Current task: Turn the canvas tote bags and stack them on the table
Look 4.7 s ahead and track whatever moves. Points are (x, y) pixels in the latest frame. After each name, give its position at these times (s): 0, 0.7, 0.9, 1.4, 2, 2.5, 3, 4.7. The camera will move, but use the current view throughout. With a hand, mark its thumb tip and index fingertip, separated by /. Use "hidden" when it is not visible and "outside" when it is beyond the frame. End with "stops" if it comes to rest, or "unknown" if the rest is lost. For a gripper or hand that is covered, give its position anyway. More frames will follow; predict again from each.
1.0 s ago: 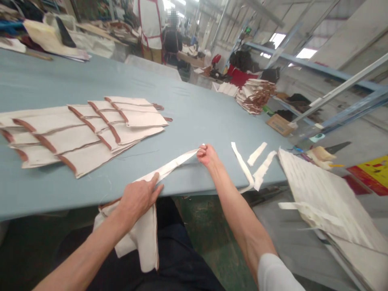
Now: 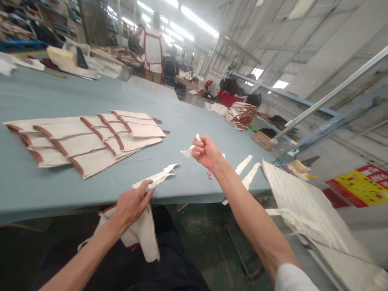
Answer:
cream canvas tote bag with brown trim: (139, 230) (135, 279) outside outside outside outside outside outside
white fabric strip: (190, 150) (115, 226) (116, 240) outside (111, 264) (106, 273) (121, 274) (115, 262)
left hand: (154, 190)/(151, 188) (110, 223)/(134, 208) (106, 236)/(129, 228) outside outside outside (96, 276)/outside (100, 268)/(105, 270)
right hand: (195, 133)/(197, 137) (155, 207)/(166, 210) (151, 219)/(159, 224) outside (110, 257)/(113, 277) (101, 271)/(103, 287) (115, 272)/(114, 280) (103, 258)/(103, 266)

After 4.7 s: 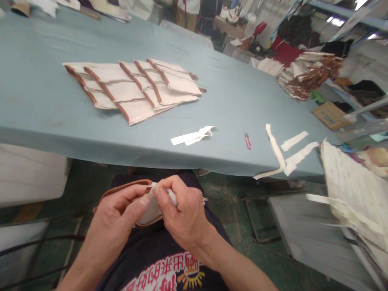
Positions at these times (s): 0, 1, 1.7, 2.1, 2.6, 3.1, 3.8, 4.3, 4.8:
cream canvas tote bag with brown trim: (149, 210) (153, 211) (162, 223) (167, 241) (147, 241) (148, 251) (157, 241) (157, 244) (157, 251)
white fabric strip: (164, 192) (166, 195) (171, 219) (171, 225) (159, 220) (156, 234) (162, 229) (162, 232) (161, 250)
left hand: (152, 193)/(153, 196) (145, 201)/(152, 197) (149, 209)/(158, 209) (153, 205)/(161, 217) (149, 201)/(160, 205) (144, 206)/(148, 215) unknown
right hand: (155, 186)/(153, 193) (149, 195)/(158, 194) (148, 208)/(161, 202) (154, 212)/(166, 200) (152, 204)/(155, 187) (144, 221)/(139, 198) (151, 208)/(159, 206) (157, 209)/(158, 208) (162, 217)/(168, 227)

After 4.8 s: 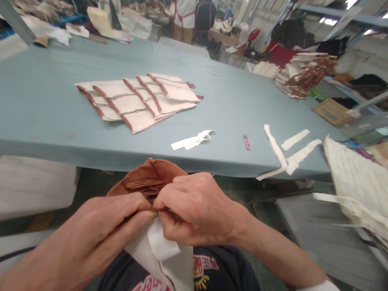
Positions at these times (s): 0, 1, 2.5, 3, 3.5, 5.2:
cream canvas tote bag with brown trim: (158, 242) (136, 225) (155, 239) (155, 246) (154, 247) (164, 244)
white fabric strip: (161, 242) (159, 279) (165, 241) (166, 249) (167, 251) (174, 248)
left hand: (150, 210)/(149, 233) (151, 249)/(128, 276) (140, 227)/(154, 220) unknown
right hand: (162, 213)/(167, 222) (131, 263)/(165, 246) (144, 238)/(163, 224) (147, 240)/(162, 231) (154, 233)/(163, 230) (158, 234)/(166, 230)

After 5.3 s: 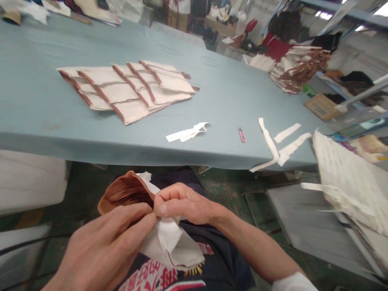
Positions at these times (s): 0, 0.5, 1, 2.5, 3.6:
cream canvas tote bag with brown trim: (159, 233) (157, 238) (159, 231) (131, 229) hidden
white fabric strip: (169, 234) (169, 243) (167, 239) (150, 257) hidden
left hand: (133, 230)/(159, 217) (138, 225)/(145, 237) (150, 219)/(145, 239) (138, 242)/(116, 270) (15, 110)/(15, 112)
right hand: (150, 217)/(163, 218) (147, 239)/(163, 225) (155, 223)/(165, 224) (144, 227)/(146, 241) (137, 160)/(151, 174)

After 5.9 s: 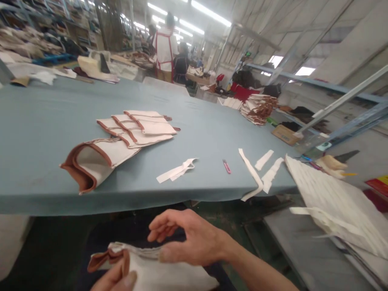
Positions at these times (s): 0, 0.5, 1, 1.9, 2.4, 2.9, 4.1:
cream canvas tote bag with brown trim: hidden (160, 242) (174, 252) (160, 264) (147, 261) (145, 264) (155, 237)
right hand: (145, 269)/(143, 238) (174, 246)/(173, 241) (178, 260)/(181, 257) (145, 267)/(164, 255) (146, 256)/(154, 249) (154, 266)/(155, 258) (169, 171)/(169, 178)

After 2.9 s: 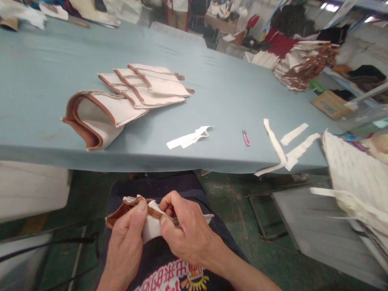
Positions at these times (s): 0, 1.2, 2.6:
cream canvas tote bag with brown trim: (152, 222) (163, 200) (162, 195)
white fabric strip: (193, 138) (188, 136) (255, 116)
left hand: (147, 202)/(155, 218) (155, 174)/(153, 183) (170, 161)/(173, 148)
right hand: (162, 223)/(162, 217) (178, 137)/(178, 145) (266, 86)/(262, 90)

